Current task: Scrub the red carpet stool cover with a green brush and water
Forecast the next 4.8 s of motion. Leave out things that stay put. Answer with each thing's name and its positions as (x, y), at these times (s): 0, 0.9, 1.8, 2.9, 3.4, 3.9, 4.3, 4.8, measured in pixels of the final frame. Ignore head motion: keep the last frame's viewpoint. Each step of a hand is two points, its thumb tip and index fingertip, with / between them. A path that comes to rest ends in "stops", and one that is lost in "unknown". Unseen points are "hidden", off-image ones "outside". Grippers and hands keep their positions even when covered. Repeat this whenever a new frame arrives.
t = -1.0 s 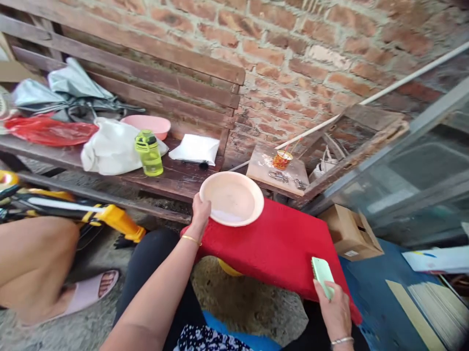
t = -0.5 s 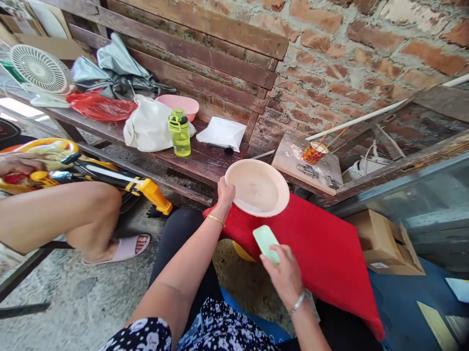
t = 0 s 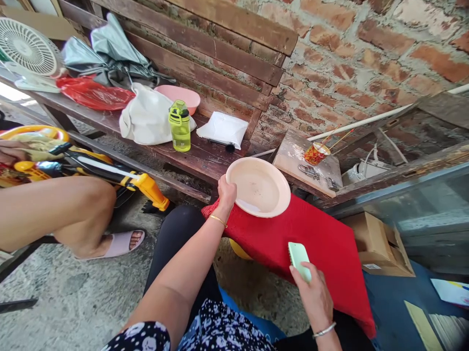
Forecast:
light green scrub brush: (300, 260) hidden (338, 304) (363, 305) (261, 238) (278, 224) (280, 220) (287, 197)

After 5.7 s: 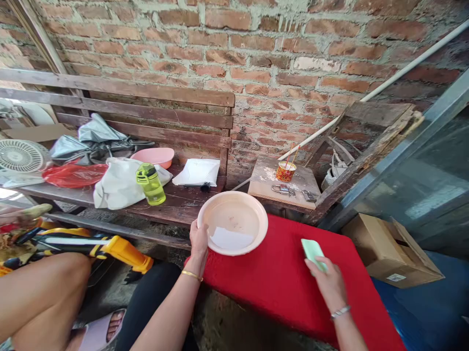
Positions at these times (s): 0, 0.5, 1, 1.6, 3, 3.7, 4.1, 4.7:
light green scrub brush: (314, 253) (323, 255) (422, 348) (405, 342) (304, 278) (317, 298) (372, 314) (407, 335)
left hand: (207, 224)/(204, 219) (207, 226)/(205, 219) (199, 223)/(203, 223) (223, 254)/(222, 254) stops
right hand: (309, 259)/(314, 260) (317, 260)/(325, 261) (415, 345)/outside outside/(404, 350) (303, 292)/(305, 286) (315, 313)/(317, 307) (367, 327)/(368, 322) (400, 338)/(405, 341)

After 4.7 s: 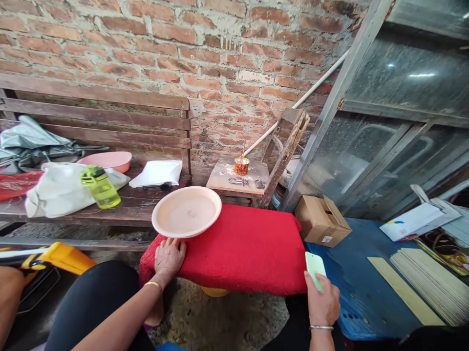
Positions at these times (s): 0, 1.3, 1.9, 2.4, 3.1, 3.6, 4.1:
light green scrub brush: (316, 269) (219, 243) (305, 253) (248, 277) (199, 252) (159, 256) (186, 268)
left hand: (182, 242)/(181, 243) (182, 243)/(182, 242) (181, 242)/(182, 241) (247, 285)/(253, 274) (203, 265)/(202, 246) (166, 262)/(157, 248) (187, 283)/(185, 262)
right hand: (310, 271)/(316, 274) (220, 253)/(221, 247) (300, 258)/(306, 260) (260, 273)/(249, 277) (264, 278)/(261, 275) (295, 268)/(297, 271) (289, 269)/(290, 271)

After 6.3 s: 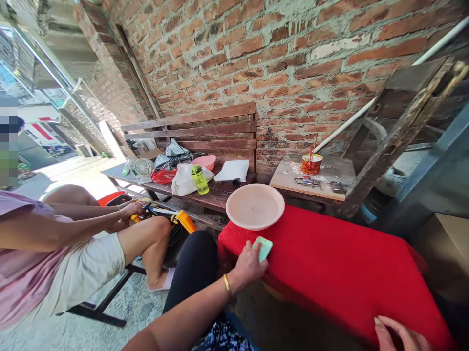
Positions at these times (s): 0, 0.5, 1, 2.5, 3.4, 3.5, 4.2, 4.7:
light green scrub brush: (262, 249) (269, 249) (306, 279) (299, 260) (329, 289) (294, 252) (284, 241) (318, 270)
left hand: (265, 265)/(263, 248) (273, 265)/(270, 248) (308, 306)/(304, 280) (303, 285)/(298, 265) (331, 319)/(325, 292) (299, 270)/(295, 255) (290, 254)/(285, 241) (322, 294)/(315, 274)

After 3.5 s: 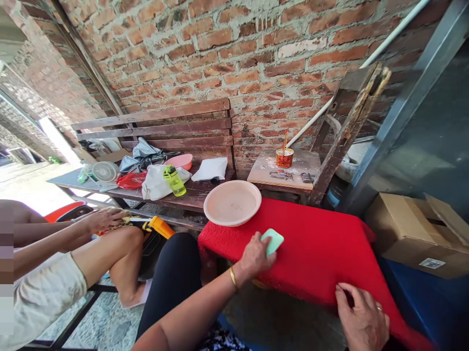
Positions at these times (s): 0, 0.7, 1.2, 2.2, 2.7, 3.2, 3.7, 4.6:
light green scrub brush: (271, 241) (262, 232) (292, 254) (282, 243) (264, 229) (285, 242) (318, 281) (263, 224)
left hand: (276, 257)/(272, 244) (268, 244)/(263, 232) (295, 274)/(290, 257) (285, 261)/(281, 244) (270, 240)/(265, 228) (289, 260)/(284, 244) (316, 298)/(310, 274) (267, 234)/(264, 225)

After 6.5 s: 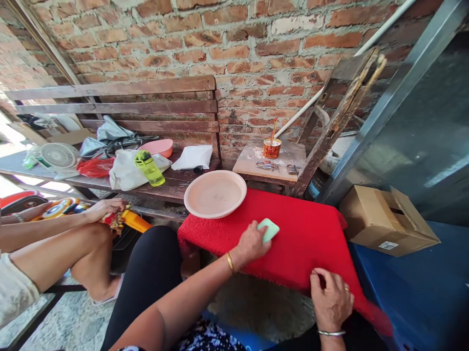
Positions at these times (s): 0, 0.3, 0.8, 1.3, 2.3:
light green scrub brush: (267, 230) (267, 225) (256, 213) (284, 236) (266, 216)
left hand: (271, 245)/(267, 231) (268, 238)/(266, 226) (260, 223)/(256, 213) (286, 253)/(282, 237) (271, 228)/(266, 219)

